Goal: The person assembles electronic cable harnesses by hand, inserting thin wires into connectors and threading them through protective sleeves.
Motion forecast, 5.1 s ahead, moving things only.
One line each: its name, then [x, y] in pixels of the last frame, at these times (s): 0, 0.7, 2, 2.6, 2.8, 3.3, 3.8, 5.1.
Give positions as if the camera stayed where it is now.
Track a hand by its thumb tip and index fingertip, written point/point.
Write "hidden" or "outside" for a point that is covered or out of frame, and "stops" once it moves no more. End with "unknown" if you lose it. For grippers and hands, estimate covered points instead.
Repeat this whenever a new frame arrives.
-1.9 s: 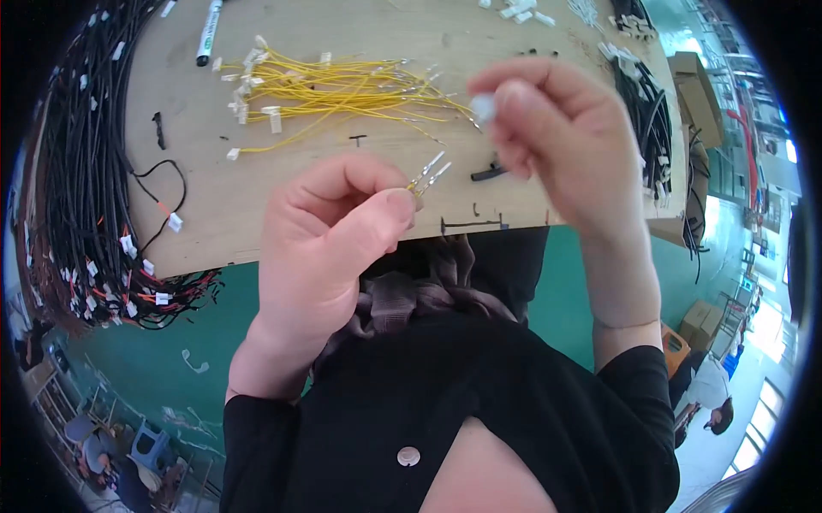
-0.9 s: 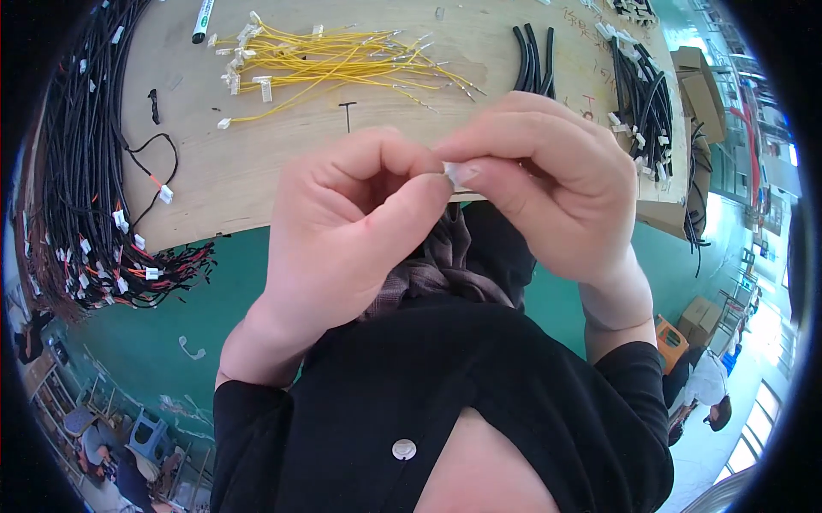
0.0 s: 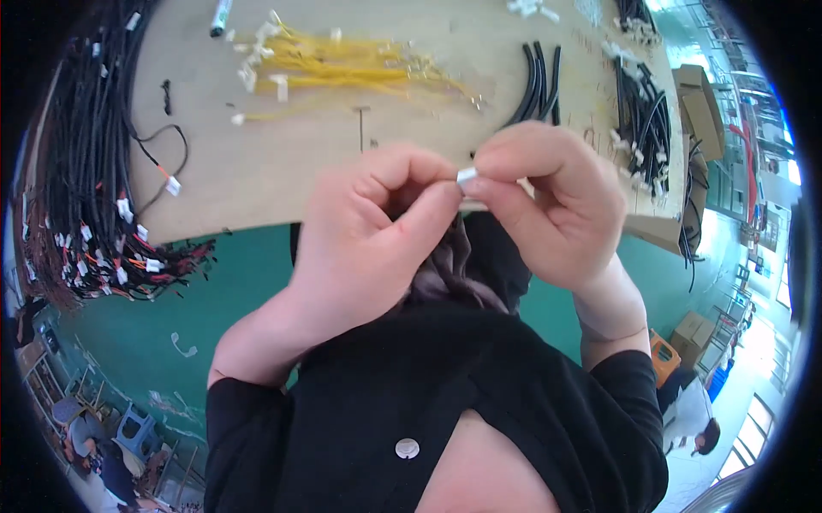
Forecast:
black-sleeved yellow wire cable: hidden hidden [401, 176] [496, 182] [493, 153] [524, 169] [521, 169] [527, 194]
white plastic connector housing: [467, 178] [506, 196] [374, 138] [451, 134] [461, 138] [482, 154] [478, 153] [499, 185]
small white retainer clip: hidden hidden [403, 3] [474, 93] [503, 142] [500, 157] [495, 156] [513, 188]
left hand: [456, 195]/[462, 199] [499, 234]/[512, 208] [369, 113]/[377, 114] [423, 109]/[443, 108] [435, 116]/[448, 115] [458, 139]/[468, 132] [454, 142]/[459, 133] [475, 177]/[481, 160]
right hand: [486, 190]/[494, 178] outside outside [500, 144]/[490, 121] [515, 152]/[509, 119] [512, 169]/[521, 102] [506, 176]/[532, 110] [516, 207]/[524, 177]

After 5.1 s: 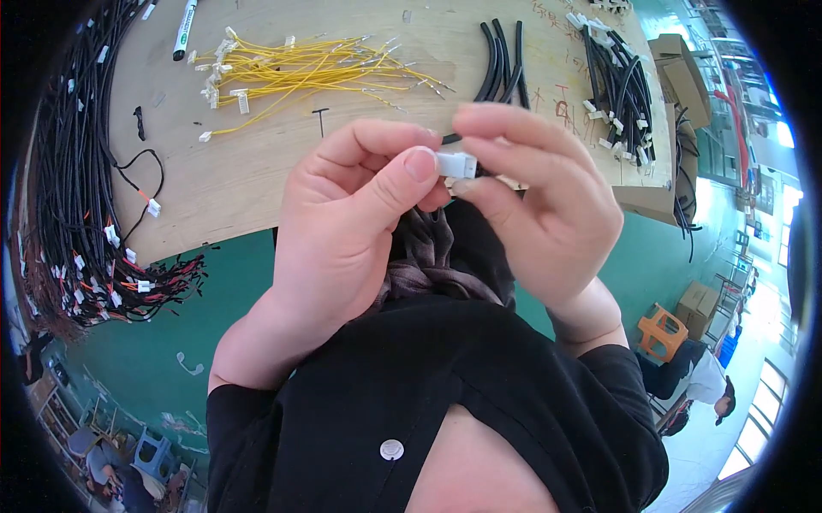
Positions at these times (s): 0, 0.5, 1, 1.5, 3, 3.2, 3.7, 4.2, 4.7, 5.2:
black-sleeved yellow wire cable: [485, 171] [579, 158] hidden hidden hidden hidden hidden hidden hidden hidden
white plastic connector housing: [452, 164] [543, 87] hidden hidden hidden hidden hidden hidden hidden hidden
yellow wire pair with white plug: [293, 94] [293, 94] [293, 96] [309, 150] [394, 188] [396, 189] [398, 199] [413, 202] [414, 203] [435, 200]
black protective sleeve: hidden [497, 104] [479, 116] [536, 95] [484, 144] [508, 128] [531, 150] [568, 162] [559, 165] [552, 162]
left hand: [421, 160]/[429, 139] [450, 181]/[447, 157] [246, 133]/[239, 119] [274, 185]/[294, 189] [382, 192]/[387, 201] [387, 188]/[392, 206] [386, 190]/[400, 210] [400, 201]/[406, 209] [406, 198]/[407, 211] [425, 197]/[428, 202]
right hand: [478, 186]/[480, 152] [563, 100]/[554, 88] [479, 107]/[491, 93] [517, 95]/[511, 87] [441, 167]/[426, 147] [460, 141]/[443, 141] [553, 125]/[504, 115] [599, 143]/[554, 146] stops

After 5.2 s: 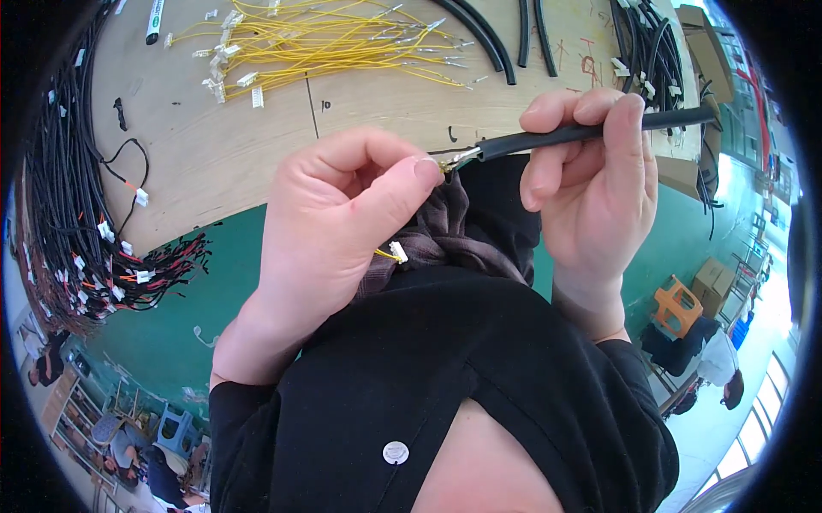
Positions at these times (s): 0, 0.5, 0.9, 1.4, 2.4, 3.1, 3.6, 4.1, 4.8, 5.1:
yellow wire pair with white plug: [442, 168] hidden hidden hidden [475, 151] [579, 76] [585, 94] [437, 168] [405, 136] [405, 143]
black protective sleeve: [593, 128] [588, 116] [615, 122] [615, 109] [626, 88] [478, 109] [468, 101] [354, 200] hidden hidden
left hand: [427, 165]/[432, 171] [440, 169]/[437, 180] [453, 164]/[446, 169] [458, 156]/[469, 156] [432, 144]/[445, 129] [341, 163]/[333, 149] [310, 168]/[297, 154] [393, 182]/[401, 144] [381, 145]/[394, 132] [375, 152]/[388, 138]
right hand: [643, 112]/[579, 105] [610, 100]/[549, 97] [546, 122]/[505, 103] [541, 105]/[496, 98] [580, 84]/[526, 72] [645, 67]/[598, 36] [682, 109]/[609, 64] [478, 131]/[458, 154] [451, 106]/[438, 113] [447, 119]/[432, 115]

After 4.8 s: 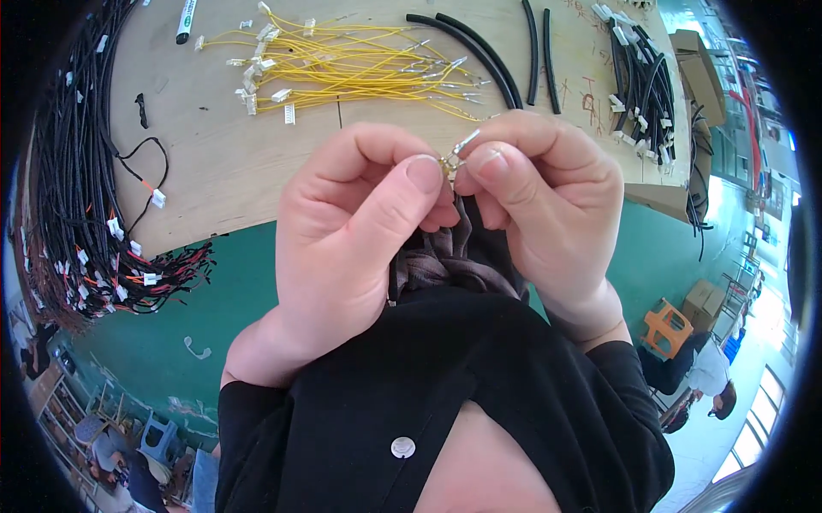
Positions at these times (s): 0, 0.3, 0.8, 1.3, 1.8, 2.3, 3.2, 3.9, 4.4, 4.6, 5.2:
yellow wire pair with white plug: [448, 169] [448, 176] [442, 175] [344, 151] [300, 145] [346, 123] [411, 179] [302, 282] [239, 350] [225, 387] [242, 395]
black protective sleeve: hidden hidden hidden [318, 255] [291, 237] [320, 223] hidden hidden hidden hidden hidden
white plastic connector housing: hidden hidden hidden hidden hidden hidden [473, 126] [453, 146] [208, 289] [188, 319] [221, 350]
left hand: [427, 175]/[437, 164] [423, 180]/[432, 169] [422, 186]/[429, 179] [331, 160]/[336, 163] [286, 153]/[296, 158] [334, 133]/[342, 134] [397, 189]/[400, 191] [393, 226]/[389, 221] [261, 365]/[266, 364] [238, 394]/[248, 394] [244, 401]/[250, 396]
right hand: [490, 149]/[475, 152] [484, 158]/[472, 153] [468, 150]/[458, 149] outside outside outside [501, 142]/[474, 57] [472, 152]/[442, 92] [228, 289]/[169, 277] [193, 323]/[153, 303] [229, 354]/[198, 347]

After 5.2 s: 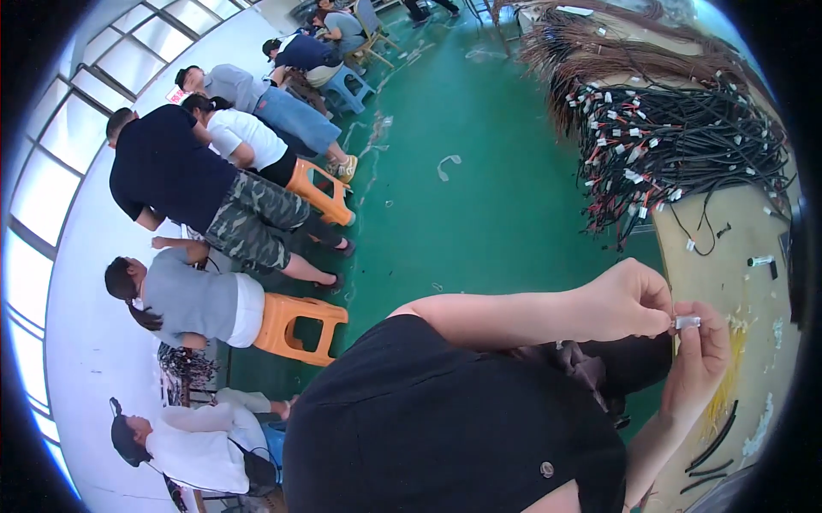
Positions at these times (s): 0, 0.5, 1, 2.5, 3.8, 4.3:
yellow wire pair with white plug: [672, 327] [689, 341] [704, 353] hidden [688, 356] hidden
black protective sleeve: hidden hidden [698, 352] hidden [681, 383] hidden
white plastic connector housing: [688, 322] [682, 333] [718, 356] [679, 383] [690, 343] [677, 337]
left hand: [664, 324]/[662, 328] [669, 333]/[667, 336] [697, 348]/[700, 348] [678, 378]/[682, 374] [694, 336]/[691, 330] [681, 330]/[678, 325]
right hand: [686, 327]/[690, 307] [679, 339]/[686, 319] [722, 365]/[729, 347] [722, 403]/[727, 392] [705, 352]/[711, 345] [682, 352]/[685, 340]

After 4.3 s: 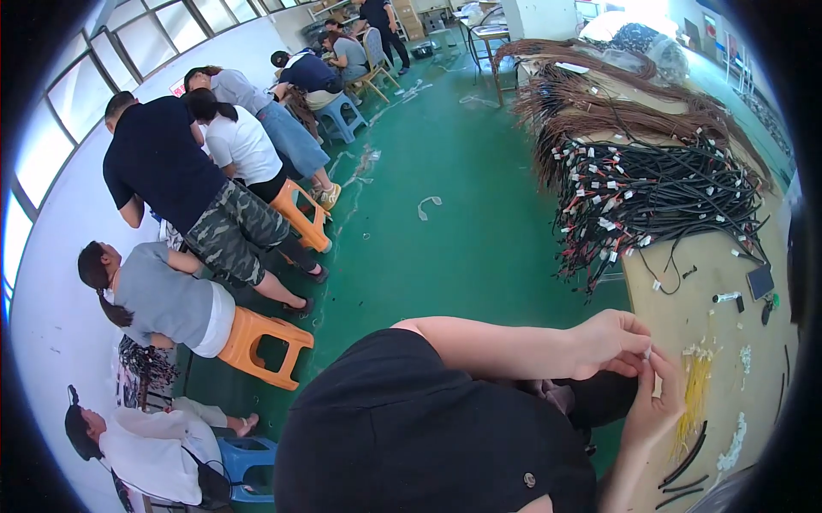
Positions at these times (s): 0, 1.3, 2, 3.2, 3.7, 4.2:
white plastic connector housing: [647, 351] [666, 412] hidden hidden hidden hidden
black protective sleeve: [683, 494] [683, 494] [683, 494] hidden [658, 511] [676, 423]
left hand: [650, 344]/[648, 341] [668, 406]/[673, 399] [709, 434]/[703, 452] [675, 391]/[684, 389] [665, 368]/[676, 362] [674, 376]/[682, 376]
right hand: [652, 364]/[655, 353] [655, 422]/[672, 418] unknown

